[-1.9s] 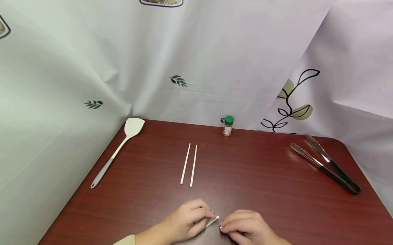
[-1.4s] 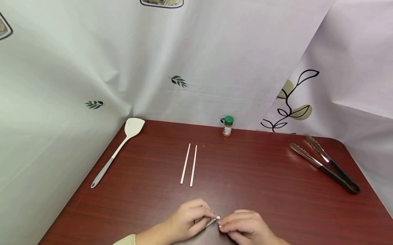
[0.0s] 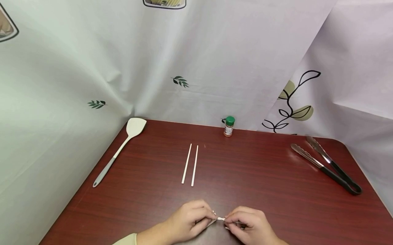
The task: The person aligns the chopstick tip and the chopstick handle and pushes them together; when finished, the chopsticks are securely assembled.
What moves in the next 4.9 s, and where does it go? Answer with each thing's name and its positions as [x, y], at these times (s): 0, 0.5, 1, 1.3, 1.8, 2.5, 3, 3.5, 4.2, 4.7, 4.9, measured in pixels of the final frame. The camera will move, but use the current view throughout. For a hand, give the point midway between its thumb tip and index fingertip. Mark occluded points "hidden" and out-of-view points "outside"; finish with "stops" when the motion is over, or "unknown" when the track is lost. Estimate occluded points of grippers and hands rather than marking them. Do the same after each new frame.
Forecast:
white chopstick handle: [214, 218] [215, 220] [216, 221] [216, 220] [216, 205] [218, 194] [218, 193] [214, 192] [207, 184] [201, 179] [200, 177]
white chopstick tip: [233, 221] [232, 222] [232, 223] [231, 221] [238, 203] [238, 178] [231, 175] [221, 172] [209, 164] [204, 159] [203, 157]
left hand: [213, 224] [213, 227] [215, 228] [215, 226] [210, 211] [215, 202] [213, 205] [212, 204] [205, 197] [200, 190] [199, 188]
right hand: [224, 228] [223, 230] [222, 230] [223, 229] [235, 207] [237, 175] [228, 176] [219, 176] [207, 168] [201, 163] [199, 161]

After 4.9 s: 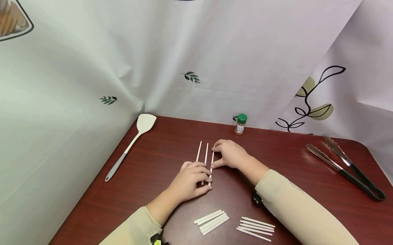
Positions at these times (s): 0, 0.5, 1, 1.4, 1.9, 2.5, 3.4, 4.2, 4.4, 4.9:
left hand: [209, 187] [206, 185] [205, 185] [205, 184] [204, 183] [203, 182] [203, 179] [206, 184] [208, 188] [219, 207]
right hand: [209, 159] [208, 158] [208, 158] [208, 158] [208, 158] [208, 158] [220, 162] [247, 176] [251, 182] [244, 205]

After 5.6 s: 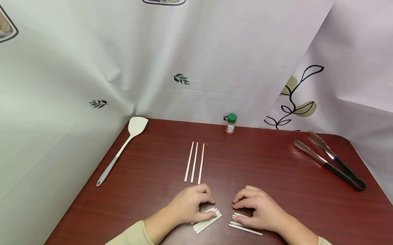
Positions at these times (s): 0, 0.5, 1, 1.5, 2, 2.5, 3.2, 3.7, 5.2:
white chopstick handle: [208, 212] [208, 212] [207, 213] [205, 210] [205, 213] [207, 207] [209, 199] [210, 201] [214, 205]
white chopstick tip: [242, 215] [242, 215] [244, 212] [245, 210] [245, 210] [246, 204] [248, 200] [246, 203] [239, 208]
left hand: [212, 213] [212, 214] [210, 218] [210, 218] [209, 222] [211, 217] [213, 202] [217, 206] [221, 212]
right hand: [232, 217] [232, 219] [232, 219] [231, 220] [231, 220] [234, 208] [234, 203] [235, 208] [231, 215]

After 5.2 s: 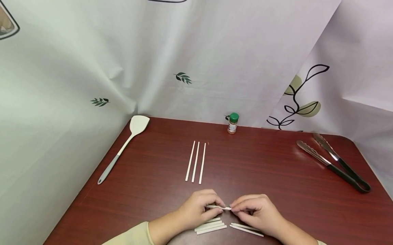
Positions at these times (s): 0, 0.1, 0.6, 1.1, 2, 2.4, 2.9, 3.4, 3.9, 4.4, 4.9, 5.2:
white chopstick handle: [216, 207] [216, 207] [217, 209] [217, 209] [217, 210] [217, 211] [217, 213] [218, 208] [223, 203] [230, 196] [227, 198] [225, 196]
white chopstick tip: [241, 210] [241, 210] [244, 211] [244, 211] [244, 212] [243, 213] [242, 215] [242, 211] [244, 196] [249, 183] [245, 177] [240, 173]
right hand: [232, 216] [232, 216] [234, 217] [234, 218] [232, 219] [231, 220] [230, 222] [230, 217] [238, 202] [248, 182] [245, 178] [238, 172]

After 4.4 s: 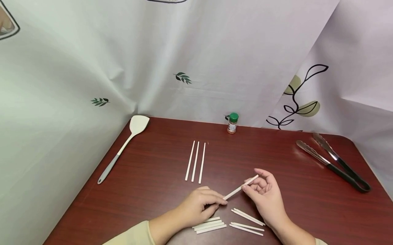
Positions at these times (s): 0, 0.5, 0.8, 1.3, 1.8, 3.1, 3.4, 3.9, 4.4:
white chopstick handle: [229, 195] [226, 197] [225, 195] [221, 194] [220, 194] [217, 190] [214, 187] [209, 178] [208, 174]
white chopstick tip: [249, 182] [244, 177] [240, 173] [232, 171] [230, 174] [221, 170] [217, 167] [211, 159] [210, 155]
left hand: [222, 207] [221, 210] [220, 209] [220, 207] [218, 207] [216, 202] [213, 197] [208, 189] [206, 185]
right hand: [248, 181] [244, 177] [237, 171] [230, 171] [225, 178] [217, 178] [213, 173] [206, 165] [204, 162]

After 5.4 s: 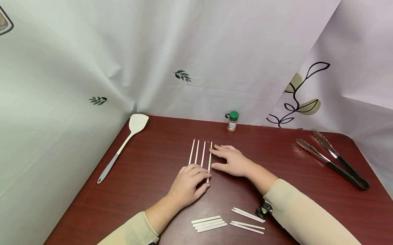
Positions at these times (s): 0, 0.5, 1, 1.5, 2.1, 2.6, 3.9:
white chopstick handle: [206, 219] [206, 219] [206, 219] [206, 219] [211, 217] [213, 217] [216, 198]
left hand: [208, 182] [210, 187] [211, 203] [216, 214] [216, 217] [213, 220] [217, 201]
right hand: [209, 159] [228, 166] [238, 180] [236, 207] [235, 218] [234, 217] [235, 212]

